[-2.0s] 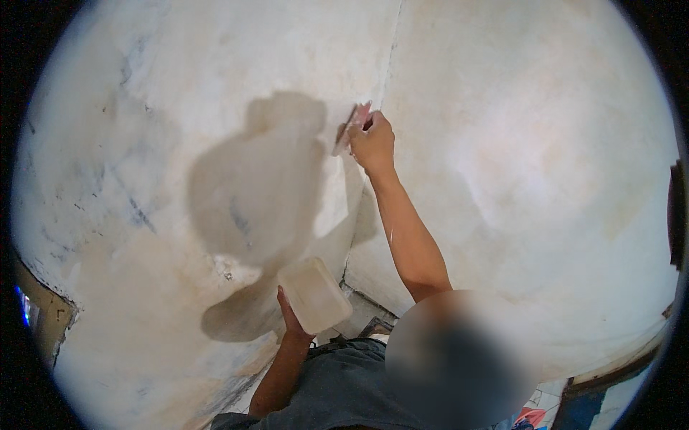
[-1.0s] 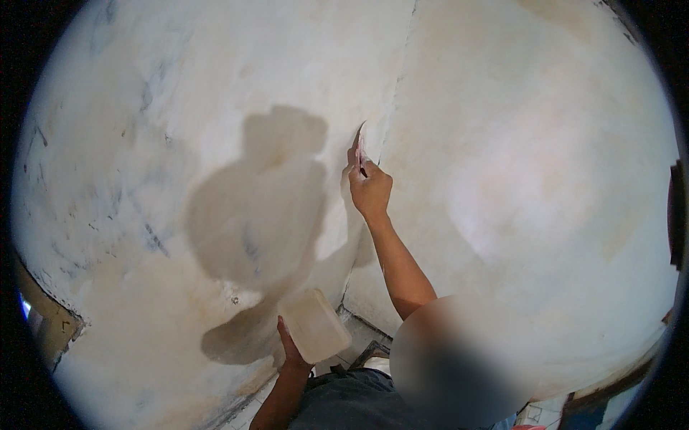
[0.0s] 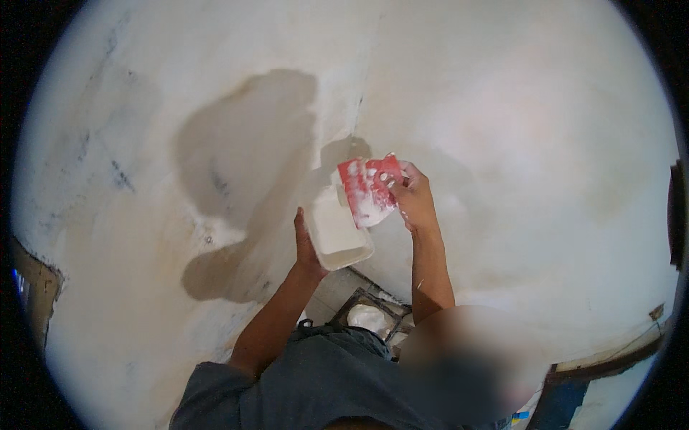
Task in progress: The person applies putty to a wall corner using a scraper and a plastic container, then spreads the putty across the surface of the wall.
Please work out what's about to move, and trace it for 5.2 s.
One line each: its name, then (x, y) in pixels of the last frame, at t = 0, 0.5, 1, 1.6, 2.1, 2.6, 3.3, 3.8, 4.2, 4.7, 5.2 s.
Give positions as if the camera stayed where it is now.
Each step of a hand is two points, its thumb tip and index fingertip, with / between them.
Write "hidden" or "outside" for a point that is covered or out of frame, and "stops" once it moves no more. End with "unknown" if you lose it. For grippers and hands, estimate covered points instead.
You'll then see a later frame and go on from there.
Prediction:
red plastic putty scraper: (368, 189) (352, 213) (355, 217) (380, 134) (387, 10) (367, 98) (401, 33) (367, 84) (392, 2) outside (367, 184)
translucent plastic putty container: (338, 231) (355, 233) (358, 238) (310, 244) (291, 234) (296, 234) (289, 241) (293, 251) (293, 259) (296, 256) (305, 252)
left hand: (298, 207)/(336, 198) (311, 202)/(353, 190) (315, 202)/(352, 195) (261, 210)/(313, 202) (246, 204)/(296, 196) (245, 207)/(295, 195) (240, 219)/(286, 205) (245, 226)/(289, 213) (240, 232)/(286, 215) (243, 228)/(288, 212) (255, 224)/(299, 214)
right hand: (390, 175)/(388, 167) (367, 202)/(370, 194) (367, 206)/(364, 199) (401, 144)/(396, 139) outside/(388, 0) (396, 88)/(384, 87) (403, 46)/(403, 40) (368, 105)/(362, 95) outside outside (384, 193)/(377, 182)

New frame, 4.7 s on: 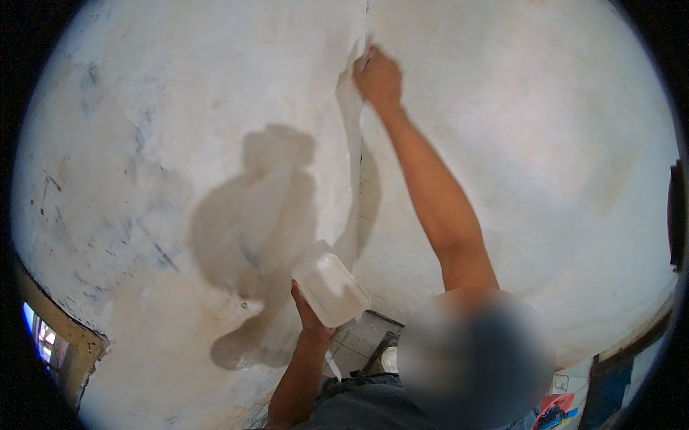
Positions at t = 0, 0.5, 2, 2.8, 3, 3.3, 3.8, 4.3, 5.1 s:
red plastic putty scraper: (368, 52) (364, 231) (343, 278) (343, 279) (346, 278) (346, 277) (364, 224) (368, 157) (388, 172)
translucent plastic putty container: (332, 290) (336, 288) (342, 289) (338, 294) (337, 295) (334, 296) (330, 303) (333, 307) (338, 305)
left hand: (292, 280)/(318, 264) (298, 277)/(324, 264) (303, 275)/(336, 261) (300, 280)/(334, 265) (297, 281)/(332, 265) (295, 284)/(327, 269) (292, 296)/(319, 281) (297, 298)/(321, 283) (300, 294)/(326, 281)
right hand: (359, 60)/(366, 56) (376, 233)/(370, 228) (359, 273)/(351, 271) (357, 269)/(349, 267) (358, 269)/(351, 267) (360, 267)/(352, 267) (374, 226)/(370, 226) (383, 161)/(379, 159) (398, 173)/(393, 167)

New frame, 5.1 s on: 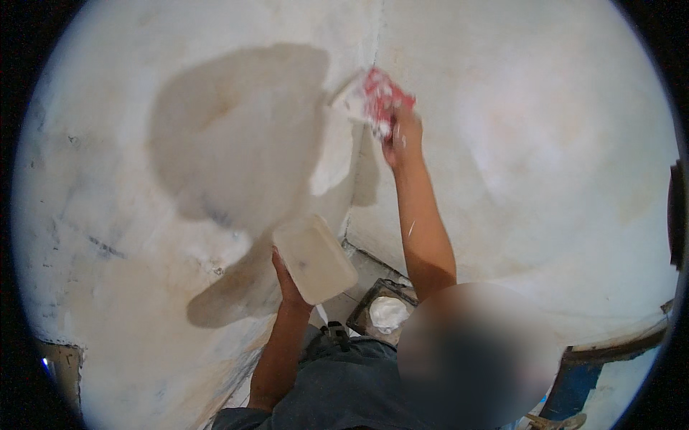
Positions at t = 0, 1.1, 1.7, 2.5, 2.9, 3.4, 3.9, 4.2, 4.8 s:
red plastic putty scraper: (375, 100) (345, 185) (350, 193) (344, 144) outside outside (300, 7) (341, 179) (302, 283)
translucent plastic putty container: (314, 259) (314, 260) (308, 265) (303, 265) (302, 260) (303, 258) (303, 251) (303, 267) (301, 298)
left hand: (270, 249)/(301, 231) (272, 248)/(301, 232) (264, 258)/(293, 240) (262, 255)/(292, 235) (260, 252)/(288, 232) (259, 247)/(290, 228) (263, 243)/(297, 222) (263, 253)/(298, 233) (257, 275)/(291, 259)
right hand: (387, 101)/(381, 95) (340, 171)/(339, 179) (348, 180)/(342, 184) (345, 129)/(343, 137) outside outside (329, 17)/(313, 3) (353, 192)/(350, 181) (320, 271)/(327, 267)

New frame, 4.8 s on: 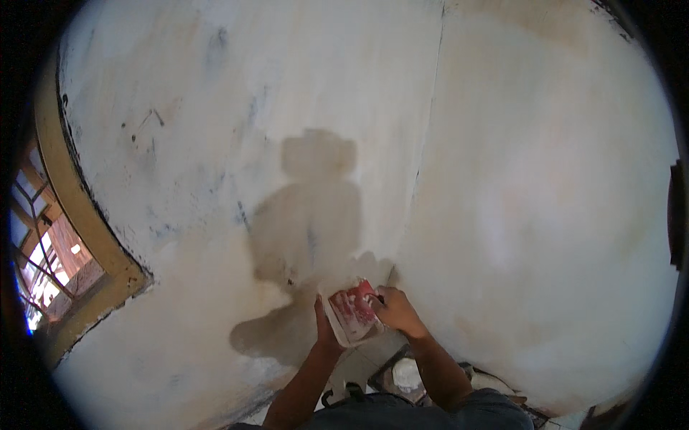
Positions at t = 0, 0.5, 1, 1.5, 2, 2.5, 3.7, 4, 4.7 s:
red plastic putty scraper: (354, 307) (350, 314) (343, 299) (339, 203) (363, 34) (314, 56) (311, 312) (311, 339) (312, 341)
translucent plastic putty container: (351, 318) (341, 335) (317, 336) (299, 340) (293, 346) (290, 346) (292, 348) (289, 353) (295, 354)
left hand: (320, 292)/(351, 286) (303, 317)/(335, 304) (271, 324)/(304, 302) (255, 331)/(283, 312) (244, 339)/(276, 318) (245, 340)/(274, 319) (248, 342)/(285, 322) (245, 345)/(285, 324) (252, 342)/(293, 326)
right hand: (372, 299)/(377, 298) (371, 308)/(363, 308) (366, 302)/(359, 297) (350, 200)/(343, 200) (378, 41)/(375, 46) (326, 41)/(323, 44) (333, 309)/(322, 295) (323, 326)/(315, 325) (317, 327)/(313, 330)

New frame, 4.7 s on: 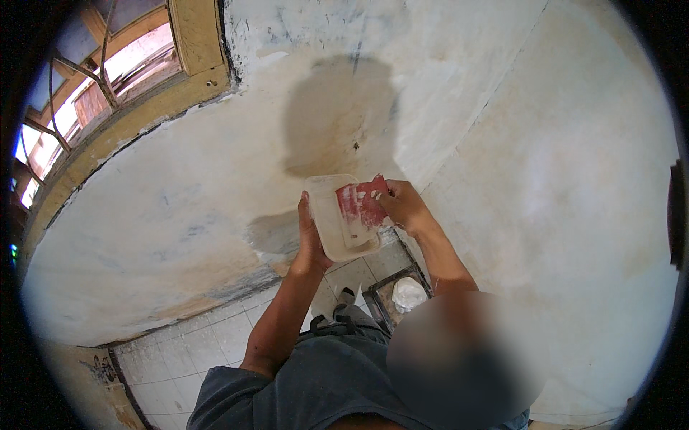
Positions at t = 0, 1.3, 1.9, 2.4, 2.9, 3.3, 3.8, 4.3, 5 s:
red plastic putty scraper: (362, 207) (396, 168) (428, 77) (400, 157) (452, 75) (387, 115) (416, 126) (433, 29) (417, 51)
translucent plastic putty container: (341, 217) (345, 203) (331, 210) (326, 214) (322, 217) (329, 214) (325, 215) (321, 218) (317, 218)
left hand: (303, 193)/(347, 188) (303, 187)/(339, 176) (284, 195)/(319, 182) (283, 199)/(314, 185) (281, 203)/(312, 187) (284, 200)/(317, 184) (281, 202)/(313, 185) (276, 206)/(307, 190) (272, 207)/(304, 189)
right hand: (373, 193)/(365, 197) (409, 174)/(404, 168) (434, 69)/(429, 69) (411, 147)/(404, 146) (466, 73)/(456, 69) (404, 104)/(402, 106) (424, 121)/(418, 116) (444, 39)/(441, 42) (422, 48)/(421, 55)

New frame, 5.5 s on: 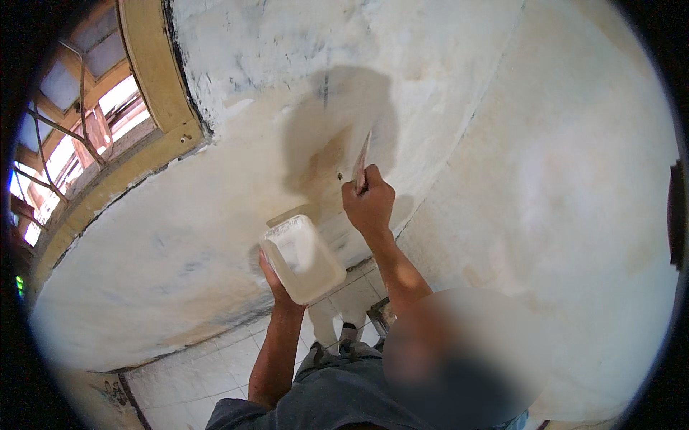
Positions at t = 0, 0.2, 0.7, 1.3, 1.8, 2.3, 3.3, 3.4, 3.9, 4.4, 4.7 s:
red plastic putty scraper: (363, 163) (355, 135) (391, 145) (302, 153) (327, 258) (314, 270) (315, 262) (324, 259) (348, 241) (412, 146) (431, 86)
translucent plastic putty container: (303, 259) (298, 269) (275, 282) (281, 276) (293, 277) (282, 280) (296, 281) (298, 277) (311, 258) (347, 225) (338, 232)
left hand: (260, 252)/(289, 232) (255, 258)/(284, 240) (236, 271)/(263, 256) (248, 259)/(279, 250) (260, 253)/(296, 244) (247, 259)/(289, 247) (261, 254)/(300, 244) (261, 254)/(301, 244) (274, 235)/(314, 225) (306, 204)/(339, 194) (297, 214)/(331, 199)
right hand: (354, 181)/(363, 184) (329, 165)/(336, 164) (377, 157)/(377, 161) (307, 178)/(311, 170) (343, 257)/(343, 247) (327, 262)/(334, 262) (328, 260)/(323, 253) (339, 256)/(334, 250) (363, 245)/(359, 234) (427, 158)/(420, 149) (454, 87)/(452, 86)

